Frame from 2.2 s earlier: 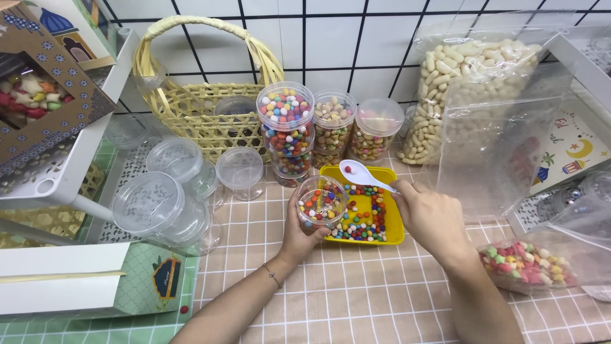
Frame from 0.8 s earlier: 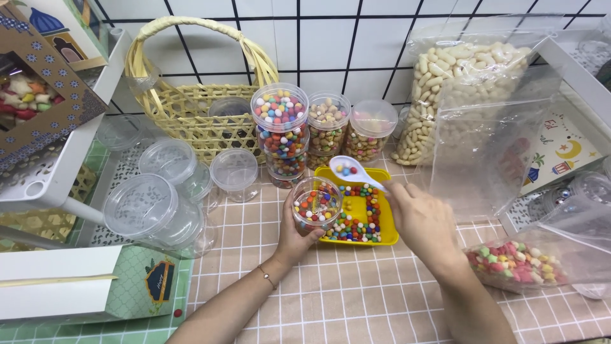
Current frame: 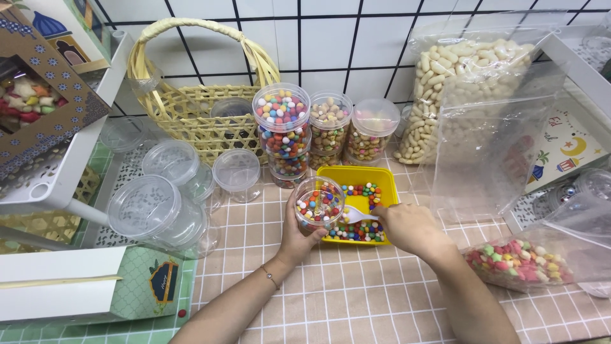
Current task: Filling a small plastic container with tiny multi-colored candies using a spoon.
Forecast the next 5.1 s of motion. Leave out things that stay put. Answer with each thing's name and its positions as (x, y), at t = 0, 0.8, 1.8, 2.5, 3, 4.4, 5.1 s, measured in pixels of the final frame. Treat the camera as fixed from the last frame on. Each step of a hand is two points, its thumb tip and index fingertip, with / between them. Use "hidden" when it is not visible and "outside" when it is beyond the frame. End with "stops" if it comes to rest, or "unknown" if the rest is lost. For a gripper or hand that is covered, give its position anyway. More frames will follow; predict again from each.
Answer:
white plastic spoon: (360, 216) (364, 181) (364, 195) (358, 226) (392, 199) (370, 184) (354, 196)
left hand: (330, 234)/(298, 188) (331, 232)/(298, 188) (331, 234)/(298, 189) (328, 235)/(298, 191) (328, 235)/(296, 190) (305, 232)/(297, 191) (320, 225)/(292, 188)
right hand: (385, 220)/(378, 218) (402, 203)/(389, 191) (404, 212)/(385, 198) (384, 224)/(376, 220) (426, 210)/(420, 204) (400, 194)/(389, 186) (394, 202)/(381, 198)

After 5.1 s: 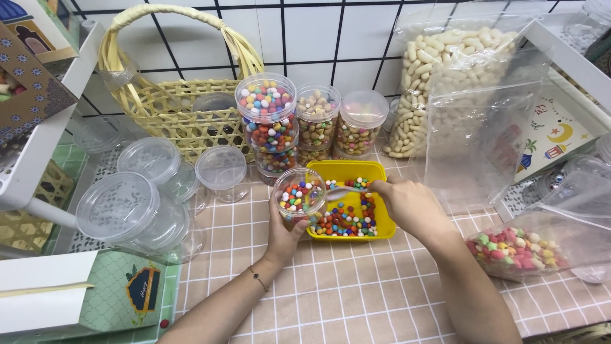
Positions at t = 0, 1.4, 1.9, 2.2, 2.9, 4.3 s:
small clear plastic container: (299, 196) (307, 199) (307, 200) (307, 200) (310, 203) (305, 199)
white plastic spoon: (344, 191) (367, 169) (362, 177) (359, 201) (360, 168) (357, 201)
left hand: (309, 222)/(279, 186) (317, 227)/(288, 184) (316, 228)/(288, 186) (316, 228)/(288, 185) (320, 232)/(290, 185) (318, 225)/(283, 183)
right hand: (386, 194)/(372, 191) (406, 187)/(404, 179) (407, 186)/(395, 180) (400, 199)/(383, 196) (399, 185)/(398, 175) (391, 205)/(384, 194)

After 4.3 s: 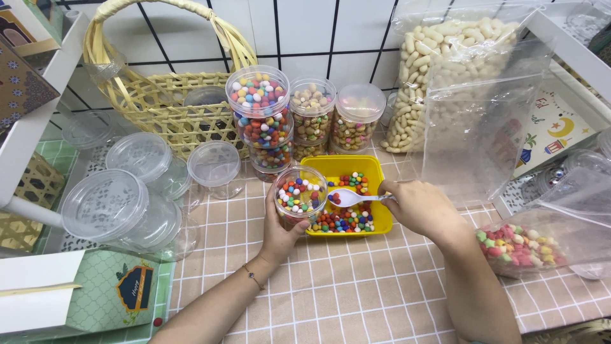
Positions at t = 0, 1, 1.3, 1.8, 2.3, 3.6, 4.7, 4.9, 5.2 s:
small clear plastic container: (300, 196) (302, 196) (301, 196) (301, 195) (301, 196) (300, 195) (299, 195) (294, 196) (269, 208)
white plastic spoon: (353, 198) (347, 162) (355, 194) (350, 208) (354, 170) (352, 203) (345, 156) (346, 179) (352, 177)
left hand: (312, 223)/(278, 179) (312, 226)/(281, 181) (311, 224)/(281, 181) (311, 225)/(282, 182) (313, 224)/(283, 181) (312, 224)/(281, 181) (312, 226)/(280, 185) (314, 224)/(272, 191) (291, 232)/(246, 205)
right hand: (388, 202)/(381, 190) (401, 188)/(383, 176) (397, 191)/(378, 189) (384, 209)/(373, 198) (394, 187)/(391, 177) (385, 203)/(380, 197) (383, 176)/(383, 162) (389, 196)/(382, 188) (391, 199)/(385, 194)

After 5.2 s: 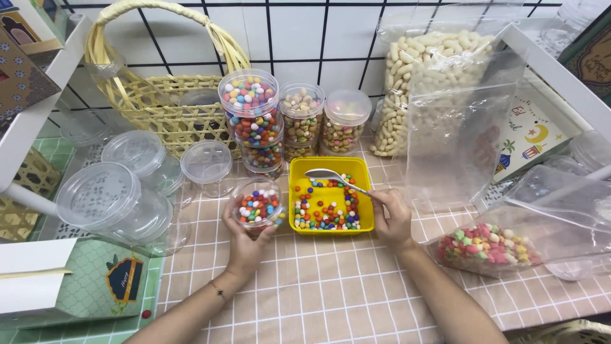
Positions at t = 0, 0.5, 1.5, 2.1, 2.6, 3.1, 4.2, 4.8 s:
small clear plastic container: (257, 205) (262, 211) (270, 219) (264, 224) (270, 219) stops
white plastic spoon: (338, 178) (336, 181) (370, 220) (355, 181) (341, 215) (350, 192) (362, 197) (334, 204)
left hand: (277, 229)/(235, 202) (272, 235)/(228, 201) (276, 235)/(256, 192) (255, 250)/(251, 193) (269, 248)/(254, 193) (271, 242)/(253, 192) stops
right hand: (374, 199)/(368, 194) (375, 197)/(369, 191) (401, 210)/(385, 218) (399, 199)/(382, 197) (371, 207)/(366, 210) (393, 199)/(385, 194) (389, 200)/(385, 202) (356, 219)/(354, 220)

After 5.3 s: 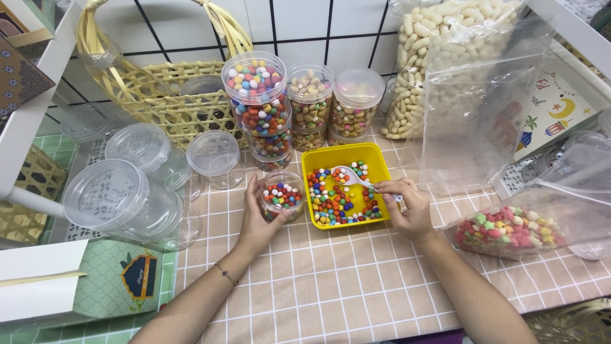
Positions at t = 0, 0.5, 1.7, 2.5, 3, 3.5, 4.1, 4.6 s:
small clear plastic container: (282, 196) (282, 194) (282, 198) (282, 198) (281, 196) (281, 193) (297, 193) (305, 198)
white plastic spoon: (357, 180) (320, 183) (353, 194) (353, 194) (341, 187) (351, 163) (339, 182) (356, 156)
left hand: (291, 216)/(256, 176) (292, 215)/(261, 177) (399, 320)/(395, 301) (399, 314)/(403, 305) (287, 213)/(270, 184) (297, 215)/(255, 173) (316, 221)/(267, 178) (321, 232)/(274, 179)
right hand: (385, 193)/(379, 192) (343, 226)/(338, 220) unknown

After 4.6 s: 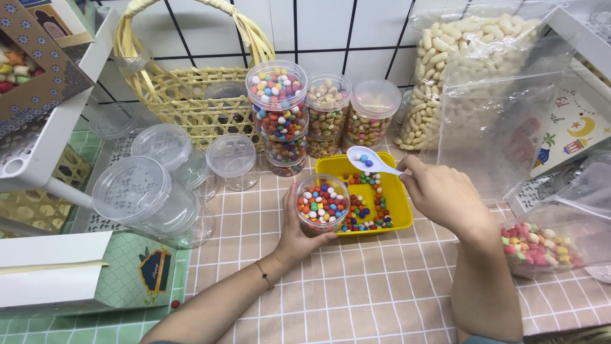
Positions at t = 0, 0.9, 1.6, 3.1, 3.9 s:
white plastic spoon: (375, 164) (362, 198) (380, 165) (377, 190) (359, 159)
right hand: (405, 177)/(401, 171) (382, 200)/(373, 195) (405, 175)/(402, 166) (396, 195)/(388, 188) (392, 178)/(378, 171)

